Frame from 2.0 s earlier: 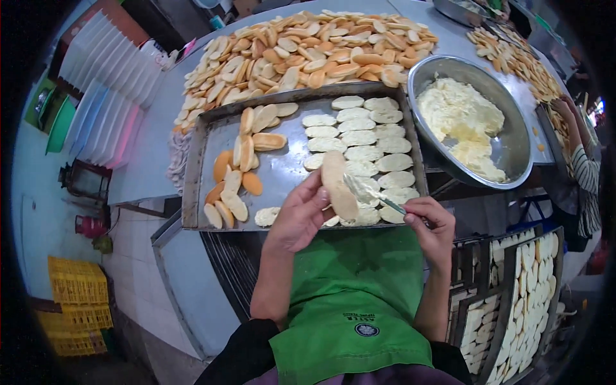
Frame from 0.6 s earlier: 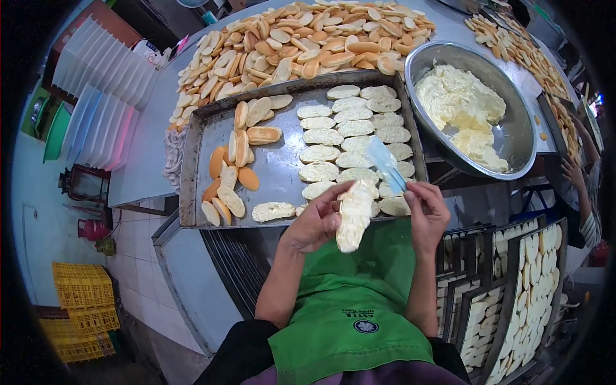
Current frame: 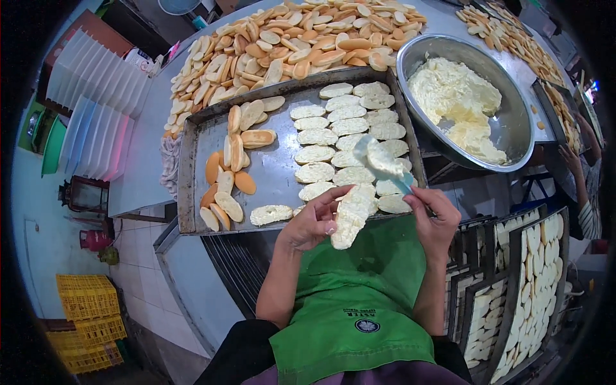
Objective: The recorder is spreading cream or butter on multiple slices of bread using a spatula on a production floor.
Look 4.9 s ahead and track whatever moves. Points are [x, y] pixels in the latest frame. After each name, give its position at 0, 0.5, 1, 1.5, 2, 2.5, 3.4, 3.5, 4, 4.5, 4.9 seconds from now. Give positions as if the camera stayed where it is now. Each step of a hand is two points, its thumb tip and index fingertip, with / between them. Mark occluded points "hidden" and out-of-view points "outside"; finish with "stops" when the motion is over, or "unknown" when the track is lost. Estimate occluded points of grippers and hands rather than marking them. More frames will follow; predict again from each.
light blue spatula: [385, 164] [400, 200] [387, 206] [407, 160] [423, 167] [417, 165] [411, 167] [405, 167] [329, 191] [336, 204] [363, 204]
oval bread slice: [351, 216] [335, 206] [322, 179] [329, 183] [297, 96] [297, 99] [307, 99] stops
oval bread slice: [257, 138] [257, 138] [257, 138] [257, 138] [257, 138] [257, 138] [253, 128] [244, 119] [289, 191] [267, 181] [285, 180]
left hand: [335, 228]/[351, 185] [316, 208]/[336, 175] [318, 200]/[309, 157] [310, 186]/[323, 164] [288, 92]/[294, 94] [288, 112]/[282, 99] [253, 144]/[255, 124] [252, 137]/[249, 119] [290, 196]/[297, 166] [291, 196]/[279, 156] [285, 187]/[285, 154]
right hand: [410, 200]/[413, 190] [420, 213]/[424, 204] [407, 225]/[407, 220] [424, 194]/[425, 188] [435, 198]/[436, 193] [431, 195]/[432, 191] [426, 197]/[427, 191] [420, 200]/[421, 193] [360, 211]/[358, 198] [385, 216]/[379, 204] [402, 214]/[399, 203]

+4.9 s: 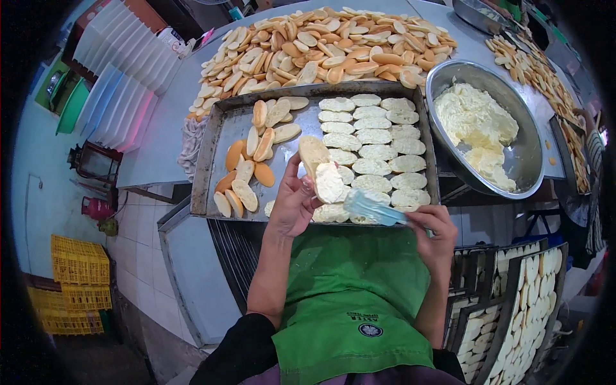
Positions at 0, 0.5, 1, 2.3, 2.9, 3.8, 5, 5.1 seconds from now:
light blue spatula: [377, 210] [387, 179] [384, 190] [383, 224] [394, 193] [406, 188] [430, 200] [430, 200]
oval bread slice: [321, 169] [361, 225] [371, 221] [358, 201] [354, 203] [353, 204] [297, 192] [298, 193]
left hand: [310, 181]/[311, 151] [341, 230]/[360, 187] [350, 212]/[364, 180] [350, 210]/[362, 177] [342, 187]/[361, 175] [340, 191]/[355, 176] [288, 195]/[282, 176] [289, 196]/[284, 177]
right hand: [413, 224]/[411, 213] [423, 206]/[422, 194] [419, 217]/[421, 204] [418, 240]/[419, 232] [428, 225]/[426, 210] [430, 226]/[430, 209] [438, 234]/[445, 220] [438, 235]/[444, 220]

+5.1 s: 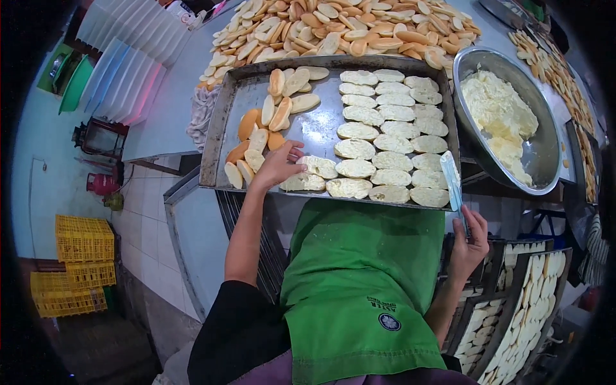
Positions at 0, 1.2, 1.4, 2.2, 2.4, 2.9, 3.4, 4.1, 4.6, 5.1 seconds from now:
light blue spatula: [452, 185] [501, 157] [508, 153] [373, 152] [402, 156] [364, 181] [386, 174] [401, 242] [410, 224] [446, 207]
oval bread slice: [258, 141] [230, 129] [247, 123] [319, 81] [323, 68] [276, 84] [304, 191] [379, 193] [351, 182] [303, 129]
left hand: [306, 169]/[301, 149] [221, 129]/[223, 124] [229, 129]/[240, 121] [322, 117]/[351, 103] [324, 111]/[351, 97] [307, 127]/[318, 92] [325, 204]/[355, 154] [355, 196]/[386, 141] [359, 197]/[354, 153] [300, 145]/[289, 126]
right hand: [457, 221]/[465, 208] [510, 145]/[509, 146] [526, 156]/[525, 148] [392, 178]/[396, 160] [418, 188]/[423, 170] [401, 209]/[405, 191] [417, 203]/[418, 192] [436, 262]/[436, 258] [436, 240]/[438, 236] [460, 231]/[457, 228]

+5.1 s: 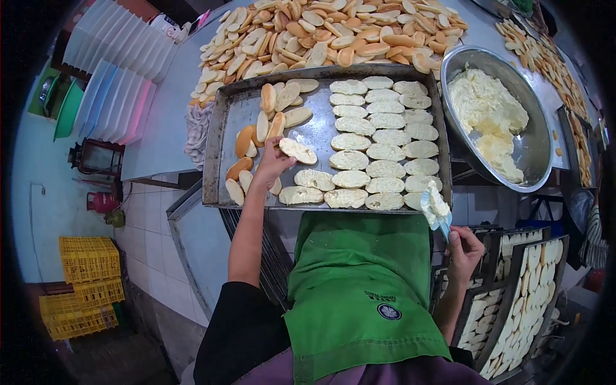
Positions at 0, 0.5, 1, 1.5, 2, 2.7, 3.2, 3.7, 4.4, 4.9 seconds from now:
light blue spatula: [438, 210] [438, 198] [438, 191] stops
oval bread slice: [314, 179] [314, 179] [314, 179] [314, 179] [314, 179] [314, 179] [296, 170] [302, 176] [304, 197] [304, 197]
buttered oval bread slice: [300, 195] [300, 195] [300, 195] [300, 195] [300, 195] [291, 155] [300, 131] stops
oval bread slice: [297, 150] [276, 141] [253, 157] [289, 160] [280, 155] [267, 149] [267, 149] [267, 149] [264, 164] [277, 172]
plain oval bread slice: [274, 185] [274, 185] [217, 180] [228, 175] stops
left hand: [296, 158]/[283, 139] [271, 158]/[262, 141] [250, 177]/[239, 156] [280, 186]/[279, 162] [252, 166]/[247, 155] [271, 160]/[274, 155] [278, 168]/[295, 154] [285, 171]/[307, 164] [244, 166]/[254, 157] [260, 187]/[259, 168]
right hand: [452, 232]/[449, 229] [452, 221]/[448, 217] [452, 212]/[449, 208] stops

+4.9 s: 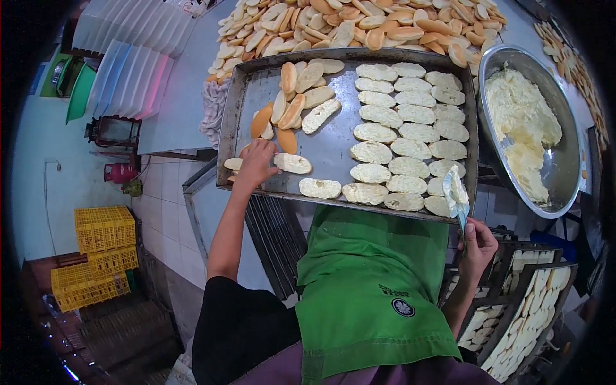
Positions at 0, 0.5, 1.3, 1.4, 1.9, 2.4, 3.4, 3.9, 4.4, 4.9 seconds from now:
light blue spatula: [457, 196] [458, 197] [459, 200] [459, 198] [456, 197] [455, 196] [461, 194] [539, 162] [526, 164] [449, 170]
buttered oval bread slice: [321, 116] [321, 116] [319, 127] [317, 143] [327, 153] stops
oval bread slice: [292, 164] [332, 171] stops
golden oval bread slice: [287, 141] [287, 141] [287, 141] [287, 141] [287, 141] [287, 141] [287, 141] [289, 143] [300, 134] [453, 152]
left hand: [275, 170]/[275, 152] [307, 174]/[314, 159] [305, 142]/[303, 121] [300, 152]/[302, 133] [309, 164]/[314, 142] [303, 163]/[314, 135] [277, 131]/[272, 131] [279, 157]/[273, 139] [286, 153]/[277, 134] [399, 157]/[413, 131]
right hand: [469, 224]/[466, 219] [470, 225]/[467, 220] [471, 227]/[468, 222] [470, 226]/[468, 221] [468, 225]/[466, 220] [468, 225]/[464, 220] [471, 223]/[469, 217] [556, 183]/[554, 184] [548, 177]/[548, 168] [468, 201]/[474, 188]

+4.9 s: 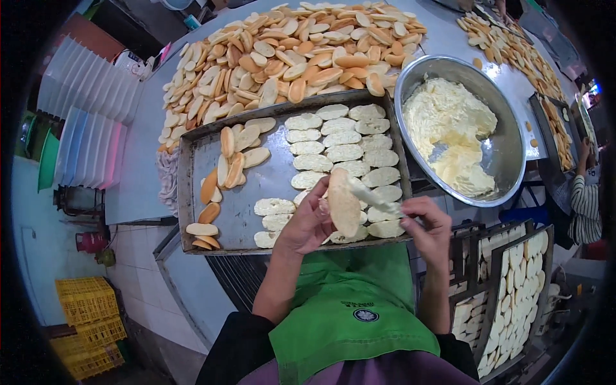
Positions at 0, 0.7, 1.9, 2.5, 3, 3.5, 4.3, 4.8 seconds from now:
light blue spatula: [375, 200] [368, 210] [407, 183] [407, 188] [406, 188] [410, 191] [404, 190] [363, 191]
golden oval bread slice: [344, 202] [332, 188] [233, 218] [268, 189] [276, 190] [272, 185] [249, 224] [249, 224]
golden-edged bread slice: [234, 170] [234, 170] [234, 170] [234, 170] [234, 170] [234, 170] [234, 170] [246, 164]
left hand: [322, 205]/[337, 174] [323, 194]/[321, 166] [233, 223]/[221, 207] [268, 196]/[259, 178] [268, 192]/[264, 180] [259, 183]/[261, 179] [232, 192]/[227, 187] [254, 177]/[244, 162]
right hand: [400, 221]/[402, 209] [396, 219]/[399, 209] [416, 210]/[408, 204] [414, 217]/[408, 211] [413, 215]/[408, 210] [416, 215]/[410, 209] [411, 216]/[405, 209] [384, 218]/[379, 212]

